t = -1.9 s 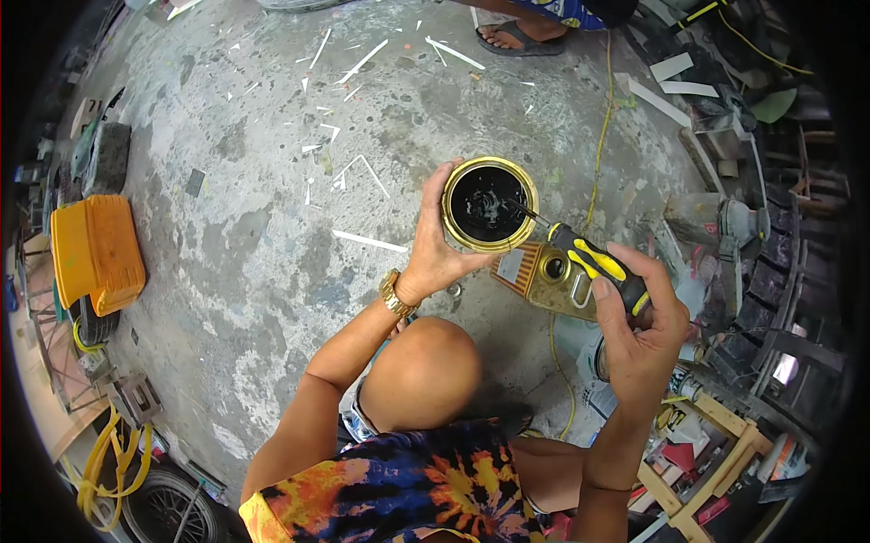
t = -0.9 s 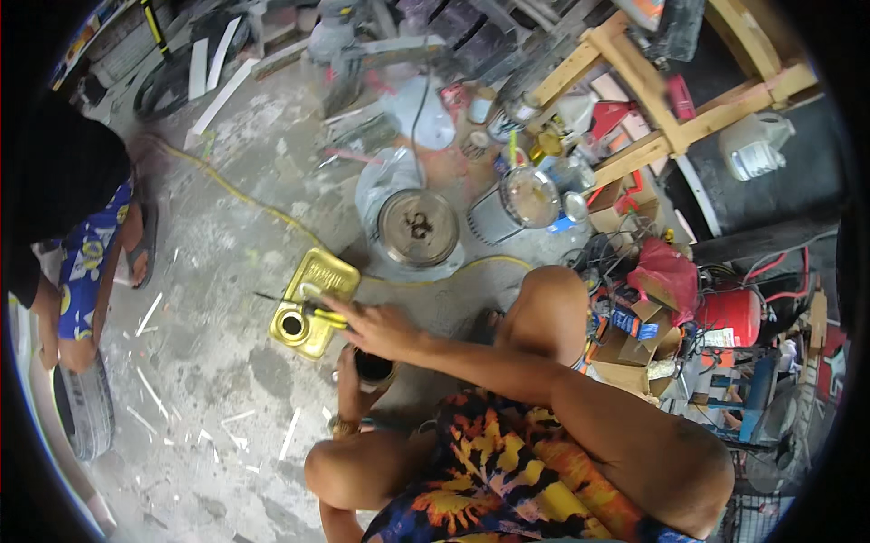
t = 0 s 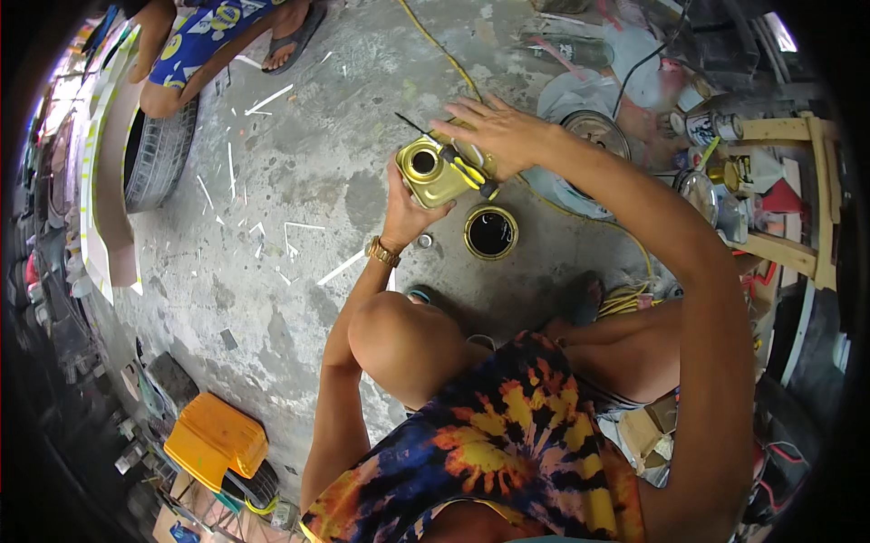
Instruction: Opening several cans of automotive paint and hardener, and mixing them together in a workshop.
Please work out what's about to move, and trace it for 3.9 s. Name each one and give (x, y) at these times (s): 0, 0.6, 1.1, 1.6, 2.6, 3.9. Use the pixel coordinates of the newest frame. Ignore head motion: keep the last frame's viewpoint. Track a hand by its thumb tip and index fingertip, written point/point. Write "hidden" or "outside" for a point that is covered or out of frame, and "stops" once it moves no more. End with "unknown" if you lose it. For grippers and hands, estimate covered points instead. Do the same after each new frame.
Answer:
rectangular gold tin: (440, 168) (464, 137) stops
left hand: (455, 205)/(407, 146) (435, 255)/(428, 224) (390, 81)/(412, 90) (673, 70)/(701, 120) (191, 293)/(199, 345) (160, 400)/(170, 394)
right hand: (503, 172)/(442, 123) (512, 166)/(476, 102) (574, 173)/(566, 94) (683, 131)/(701, 77) (681, 444)/(674, 442) (651, 519)/(660, 491)

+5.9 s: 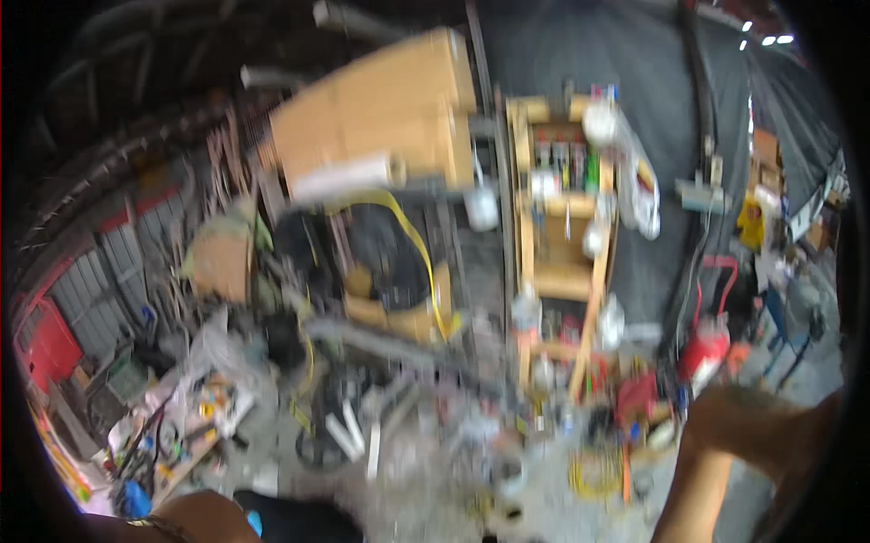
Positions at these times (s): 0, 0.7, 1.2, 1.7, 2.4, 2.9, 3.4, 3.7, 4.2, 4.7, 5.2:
black plastic bag with white label: hidden hidden (390, 288) (390, 288) (390, 288) (390, 288) (390, 288) (394, 288) (397, 280) (395, 308) (384, 298)
right hand: (781, 460)/(792, 393) (787, 393)/(786, 345) (616, 473)/(610, 456) (254, 454)/(245, 411) (466, 467)/(474, 462) (476, 491)/(485, 490) (443, 481)/(450, 484) (454, 472)/(460, 473) (442, 495)/(444, 496) (418, 480)/(422, 485) (430, 510)/(432, 513)

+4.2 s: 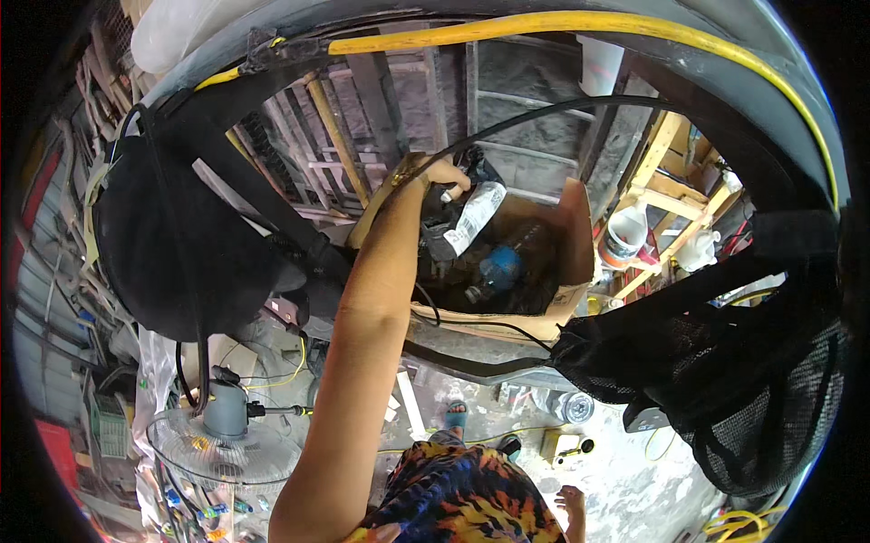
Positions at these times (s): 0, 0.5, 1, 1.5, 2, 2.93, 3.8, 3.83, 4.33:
black plastic bag with white label: (459, 210) (439, 248) (439, 251) (447, 236) (447, 236) hidden hidden hidden hidden
left hand: (460, 193)/(449, 194) (443, 214)/(436, 216) (450, 218)/(450, 208) (500, 443)/(497, 453) (422, 461)/(419, 463) (517, 497)/(511, 498) (705, 457)/(691, 462) (714, 458)/(700, 464) unknown
right hand: (562, 491)/(560, 489) (527, 481)/(529, 479) (540, 498)/(538, 497) (563, 532)/(564, 528) (572, 485)/(572, 481) outside outside outside unknown

